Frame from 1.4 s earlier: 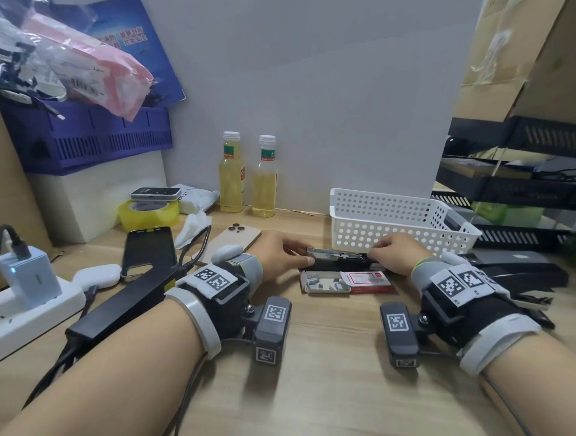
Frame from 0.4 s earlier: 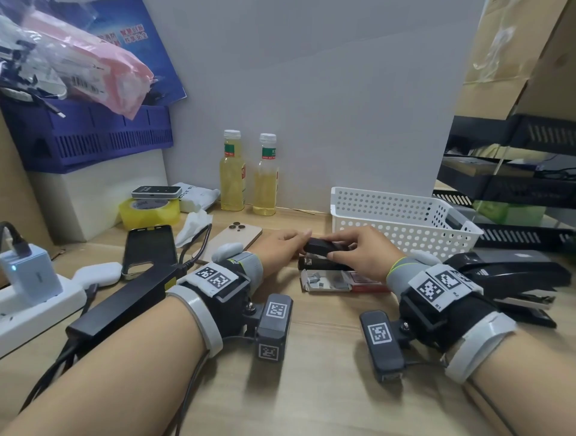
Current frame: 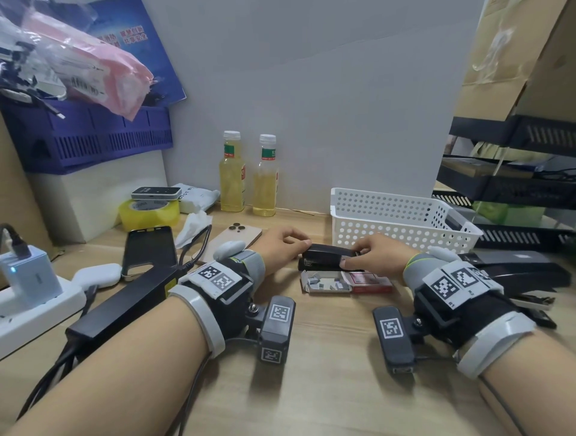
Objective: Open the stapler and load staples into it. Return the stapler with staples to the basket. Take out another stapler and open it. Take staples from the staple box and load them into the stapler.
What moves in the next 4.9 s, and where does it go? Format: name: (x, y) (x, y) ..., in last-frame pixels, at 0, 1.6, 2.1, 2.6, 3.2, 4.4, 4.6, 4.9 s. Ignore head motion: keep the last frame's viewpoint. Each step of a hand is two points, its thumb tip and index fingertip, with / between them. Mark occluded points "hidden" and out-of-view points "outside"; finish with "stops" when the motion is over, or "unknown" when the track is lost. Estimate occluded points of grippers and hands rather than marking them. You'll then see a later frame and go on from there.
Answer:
small black stapler: (328, 257) (358, 211) stops
large black stapler: (527, 282) (527, 282) (527, 282) (497, 285) (375, 263) (338, 248) (344, 242) (344, 242)
left hand: (311, 240)/(311, 241) (336, 217)/(340, 210) (339, 236)/(332, 243) (377, 315)/(397, 287) (350, 269)/(345, 254) (307, 249)/(309, 235) (321, 225)/(314, 223) (364, 304)/(370, 295)
right hand: (339, 263)/(347, 264) (353, 203)/(359, 210) (359, 203)/(362, 207) (460, 264)/(451, 259) (372, 254)/(361, 239) (407, 264)/(404, 263) (399, 259)/(396, 259) (381, 308)/(373, 304)

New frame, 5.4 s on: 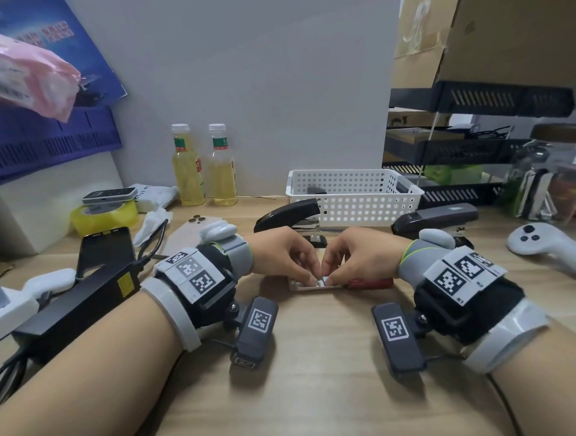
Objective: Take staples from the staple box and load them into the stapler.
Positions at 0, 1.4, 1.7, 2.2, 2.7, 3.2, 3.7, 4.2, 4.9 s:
cardboard staple box tray: (311, 283) (324, 276) stops
bunch of staple strips: (320, 282) (314, 253) (314, 253) (311, 255) (311, 257) (307, 253) stops
left hand: (318, 284)/(320, 276) (320, 239)/(334, 241) (315, 240)/(329, 244) (319, 242)/(331, 244) (323, 239)/(331, 243) (319, 223)/(326, 239) (317, 229)/(326, 238) (317, 231)/(324, 235) (314, 235)/(323, 235)
right hand: (324, 283)/(325, 277) (322, 238)/(316, 233) (323, 244)/(323, 237) (316, 244)/(315, 238) (321, 245)/(319, 246) (328, 233)/(325, 231) (325, 236)/(322, 230) (325, 235)/(325, 228) (349, 230)/(348, 227)

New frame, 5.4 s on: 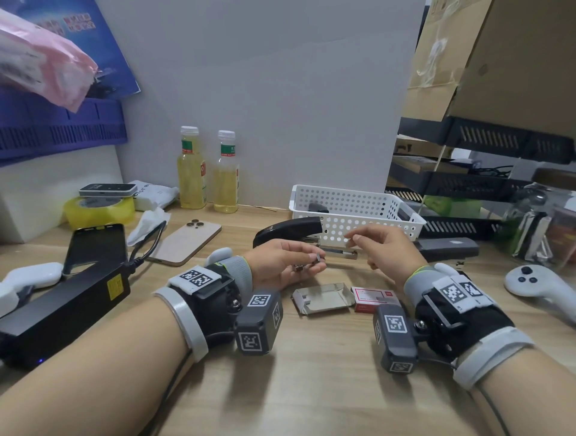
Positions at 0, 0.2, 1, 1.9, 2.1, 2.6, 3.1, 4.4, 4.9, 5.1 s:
left hand: (313, 260)/(323, 257) (313, 259)/(324, 256) (316, 261)/(321, 256) (312, 253)/(326, 257) (312, 248)/(326, 258) (312, 256)/(327, 258) (310, 268)/(328, 258) stops
right hand: (357, 235)/(346, 237) (356, 239)/(347, 244) (321, 258)/(325, 257) (343, 245)/(345, 242) (338, 250)/(339, 248) (339, 250)/(340, 247) (340, 250)/(339, 249) (349, 238)/(342, 232) (348, 241)/(348, 232) (348, 242)/(348, 236)

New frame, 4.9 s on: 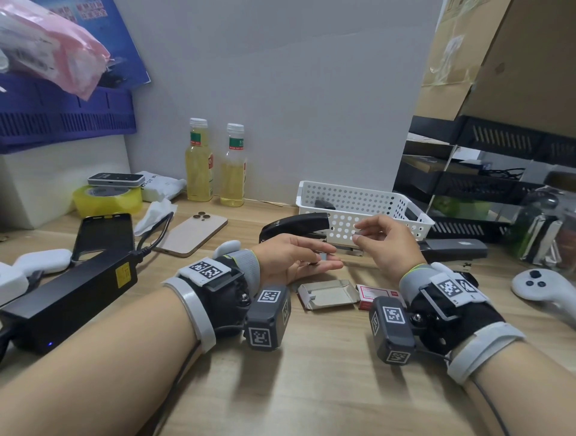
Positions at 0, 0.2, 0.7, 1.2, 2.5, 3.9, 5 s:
right hand: (355, 238)/(356, 229) (355, 239)/(355, 233) (352, 236)/(348, 225) (347, 249)/(345, 240) (325, 257)/(323, 252) (342, 246)/(338, 243) (338, 243)/(334, 240)

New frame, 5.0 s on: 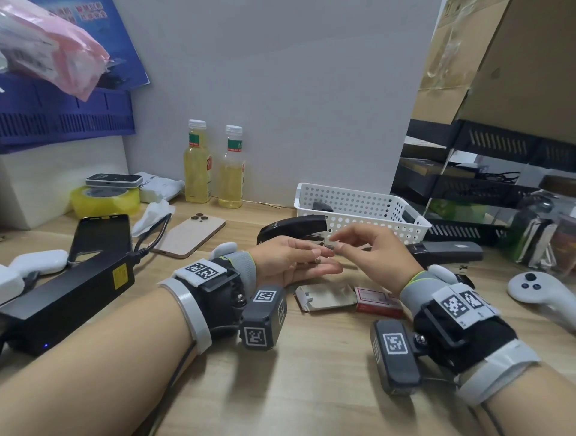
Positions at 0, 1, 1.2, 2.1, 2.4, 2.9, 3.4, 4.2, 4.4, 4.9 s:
bunch of staple strips: (316, 261) (309, 264) (311, 264) (313, 259) (305, 257) (304, 262) (264, 263) (298, 270) (307, 272) (330, 277)
left hand: (319, 257)/(333, 258) (320, 257)/(333, 254) (320, 259)/(331, 253) (316, 254)/(332, 253) (313, 241)/(325, 254) (310, 258)/(326, 254) (287, 263)/(295, 273) (298, 267)/(300, 272) (313, 264)/(317, 266) (317, 271)/(346, 270)
right hand: (335, 245)/(332, 243) (322, 261)/(322, 256) (322, 259)/(325, 256) (333, 249)/(333, 245) (338, 246)/(339, 243) (331, 249)/(330, 245) (340, 238)/(334, 244) (319, 278)/(318, 279) (329, 284)/(326, 273) (352, 236)/(348, 240)

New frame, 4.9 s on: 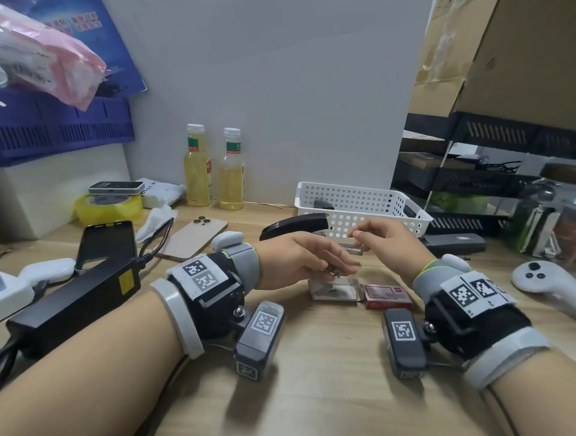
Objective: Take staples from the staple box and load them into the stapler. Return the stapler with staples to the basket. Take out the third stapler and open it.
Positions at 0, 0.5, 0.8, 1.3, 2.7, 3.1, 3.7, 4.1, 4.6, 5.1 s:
small black stapler: (323, 205) (323, 205) (323, 205) (323, 205) (323, 205) (323, 205) (308, 201) stops
large black stapler: (296, 226) (296, 226) (296, 226) (297, 235) (348, 190) (343, 196) (336, 205) (334, 202) (325, 201) (331, 201)
grey and black stapler: (453, 245) (453, 245) (453, 245) (453, 245) (453, 245) (453, 245) (453, 245) (453, 245) (453, 245) (438, 256)
bunch of staple strips: (333, 274) (337, 289) stops
left hand: (320, 269)/(348, 267) (323, 247)/(344, 238) (283, 199)/(279, 203) (291, 236)/(290, 225) (306, 201)/(301, 195) (304, 199)/(300, 192) (302, 199)/(299, 196) (301, 198)/(298, 195) (297, 197)/(293, 198) (300, 208)/(292, 215)
right hand: (353, 233)/(350, 237) (356, 231)/(352, 236) (373, 252)/(360, 245) (349, 261)/(333, 240) (351, 176)/(360, 175) unknown

